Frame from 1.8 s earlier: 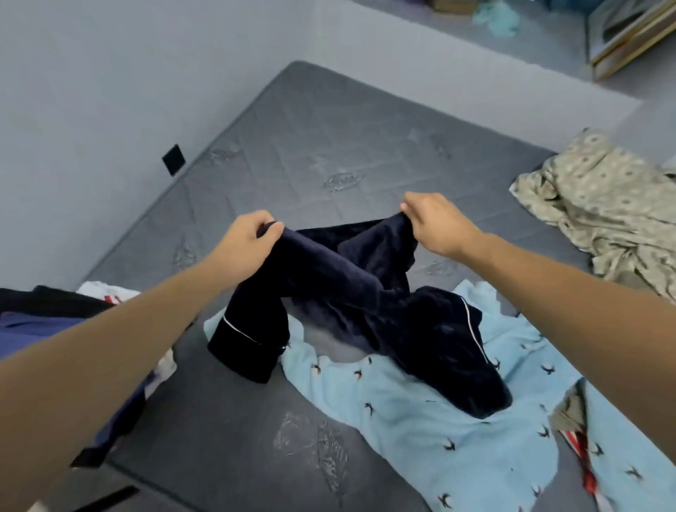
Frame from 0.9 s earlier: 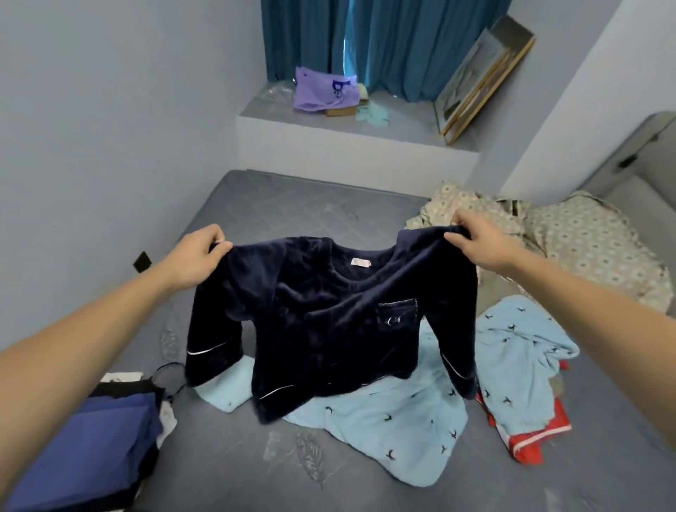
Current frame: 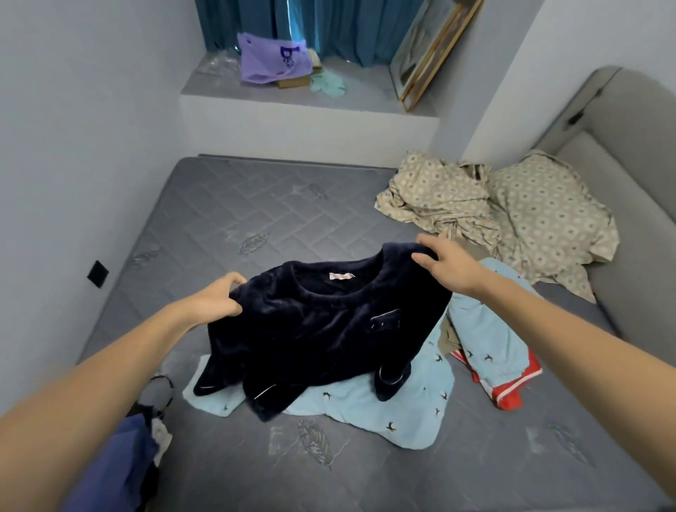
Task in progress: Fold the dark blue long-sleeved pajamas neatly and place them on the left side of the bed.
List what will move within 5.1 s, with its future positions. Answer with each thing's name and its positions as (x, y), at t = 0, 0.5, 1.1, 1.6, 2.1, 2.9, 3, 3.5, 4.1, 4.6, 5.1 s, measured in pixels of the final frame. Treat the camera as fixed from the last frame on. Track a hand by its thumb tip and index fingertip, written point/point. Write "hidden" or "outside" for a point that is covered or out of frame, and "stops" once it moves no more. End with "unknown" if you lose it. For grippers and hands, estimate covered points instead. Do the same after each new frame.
dark navy velvet pajama top: (322, 329) (321, 320) (474, 439) (430, 443) (355, 355) (373, 356) (374, 354) (386, 353) (411, 356) (432, 363) (445, 366)
left hand: (235, 313)/(241, 300) (238, 254)/(233, 250) (270, 277)/(262, 306) (313, 268)/(301, 286) (317, 265)/(314, 261) (406, 283)/(407, 282) (404, 280)/(407, 282) (433, 287)/(430, 288) (467, 306)/(463, 308) (511, 333)/(497, 329) (519, 325)/(503, 325)
right hand: (414, 255)/(425, 262) (447, 233)/(458, 237) outside (553, 266)/(563, 281) (395, 269)/(406, 274) (408, 288)/(417, 285) (412, 290)/(422, 288) (438, 306)/(440, 301) (477, 327)/(477, 324) (516, 345)/(522, 347) (546, 359)/(549, 359)

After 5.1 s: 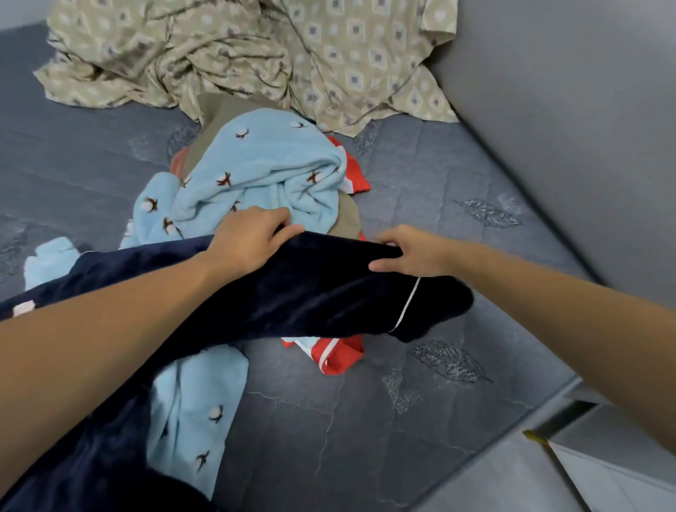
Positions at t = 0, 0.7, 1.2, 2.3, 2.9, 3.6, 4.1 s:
dark navy velvet pajama top: (121, 417) (51, 449) outside outside outside outside outside
left hand: (300, 225)/(279, 236) (125, 269)/(122, 249) outside outside outside outside outside
right hand: (369, 266)/(373, 264) (171, 282)/(175, 256) outside outside outside outside outside

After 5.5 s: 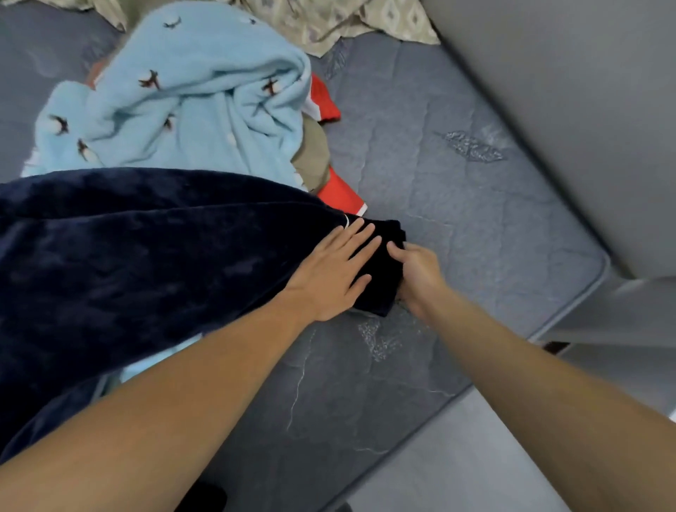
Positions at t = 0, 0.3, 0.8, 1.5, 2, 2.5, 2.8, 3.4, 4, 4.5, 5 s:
dark navy velvet pajama top: (127, 269) (88, 293) (126, 337) (132, 330) (98, 316) (97, 339) (104, 355) (106, 353) (100, 364) (101, 362) (102, 354)
left hand: (369, 272)/(376, 235) (330, 279)/(346, 239) (18, 264)/(25, 227) outside outside outside outside outside outside outside outside
right hand: (386, 248)/(381, 245) (362, 247)/(362, 213) (69, 244)/(79, 214) (58, 210)/(58, 180) (7, 464)/(2, 400) outside/(49, 480) outside/(144, 464) outside/(179, 497) outside outside outside

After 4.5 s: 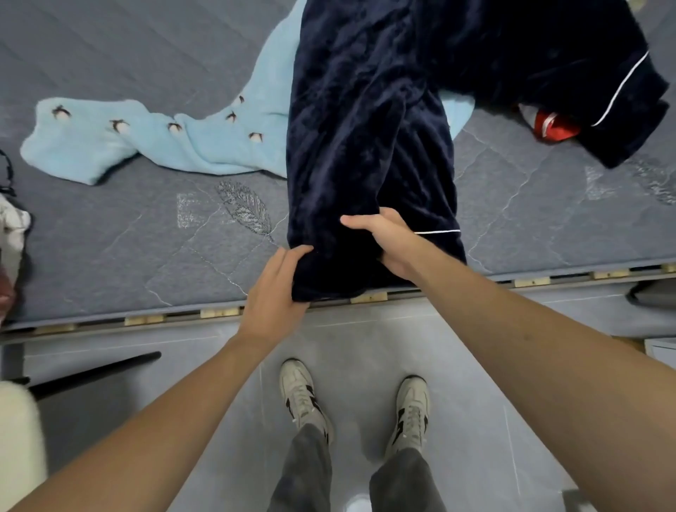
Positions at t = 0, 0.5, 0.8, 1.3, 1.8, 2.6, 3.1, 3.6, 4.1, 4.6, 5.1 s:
dark navy velvet pajama top: (375, 121) (376, 117) (371, 120) (375, 112) (375, 112) (411, 65) (421, 69) (394, 88) (364, 115) (372, 114) (383, 106)
left hand: (306, 292)/(310, 250) (307, 296)/(326, 241) (346, 297)/(335, 262) (421, 152)/(407, 111) (529, 69)/(532, 23) (647, 152)/(644, 96) (664, 106)/(667, 74) (645, 22)/(593, 23) (483, 28)/outside (508, 90)/(506, 19) (591, 46)/outside
right hand: (340, 221)/(339, 213) (411, 209)/(418, 197) (429, 227)/(449, 212) (461, 151)/(475, 116) (574, 65)/(596, 22) (657, 102)/(674, 90) outside outside outside (558, 10)/outside outside

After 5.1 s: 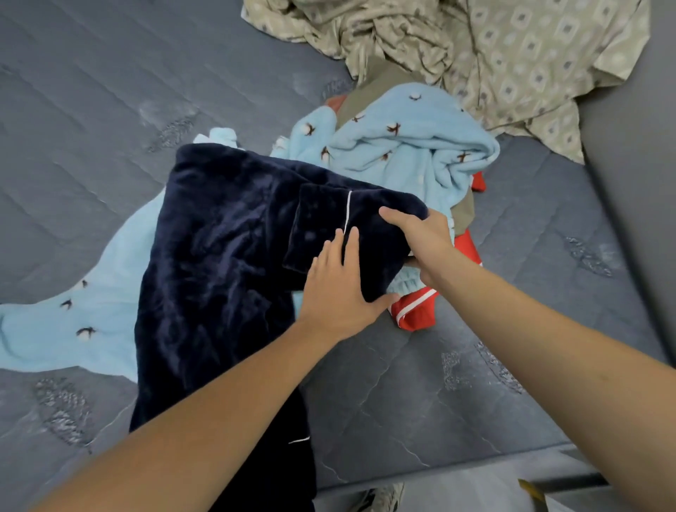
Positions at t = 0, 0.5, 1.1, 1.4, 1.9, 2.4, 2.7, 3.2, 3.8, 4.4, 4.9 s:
dark navy velvet pajama top: (232, 301) (224, 319) (242, 327) (228, 321) (228, 321) (230, 345) (227, 345) (222, 350) (198, 326) (207, 294) (213, 286)
left hand: (398, 292)/(351, 228) (167, 207)/(160, 195) (203, 236)/(198, 200) (158, 331)/(159, 288) outside/(164, 477) outside/(176, 477) outside/(162, 488) outside/(163, 490) (123, 441)/(106, 456) (128, 365)/(130, 342) (178, 392)/(195, 340)
right hand: (381, 211)/(394, 209) (227, 207)/(229, 184) (206, 238)/(216, 199) (221, 318)/(222, 276) outside/(266, 462) (292, 503)/(257, 458) (312, 487)/(268, 454) (312, 490)/(274, 464) (281, 420)/(272, 402) (242, 426)/(238, 358) (274, 395)/(243, 339)

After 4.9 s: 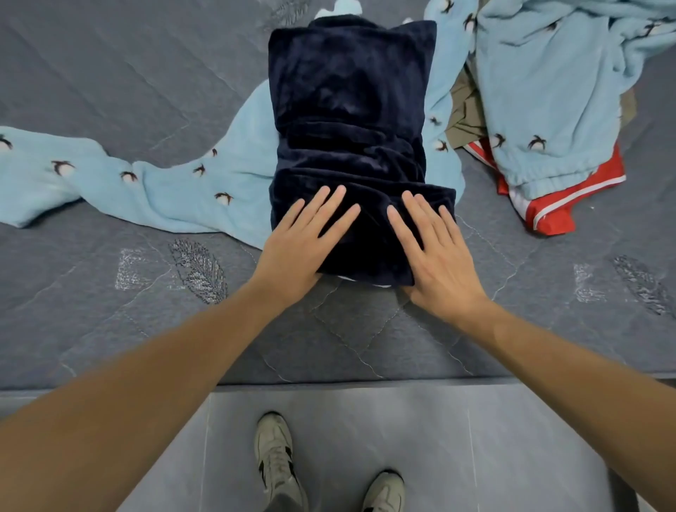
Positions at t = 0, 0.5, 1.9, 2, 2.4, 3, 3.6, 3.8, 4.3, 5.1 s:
dark navy velvet pajama top: (354, 158) (355, 168) (314, 147) (306, 155) (321, 178) (320, 161) (326, 168) (323, 188) (293, 206) outside
left hand: (310, 267)/(347, 203) (292, 284)/(329, 229) (247, 100)/(230, 68) (245, 115)/(239, 73) (308, 154)/(298, 116) (289, 150)/(245, 112) (294, 158)/(236, 130) (289, 174)/(227, 140) (254, 195)/(203, 168) outside
right hand: (407, 280)/(399, 205) (441, 300)/(407, 238) (360, 109)/(359, 71) (323, 148)/(324, 103) (335, 178)/(342, 126) (338, 154)/(362, 100) (341, 157)/(375, 92) (338, 175)/(373, 111) (301, 194)/(334, 124) outside/(11, 230)

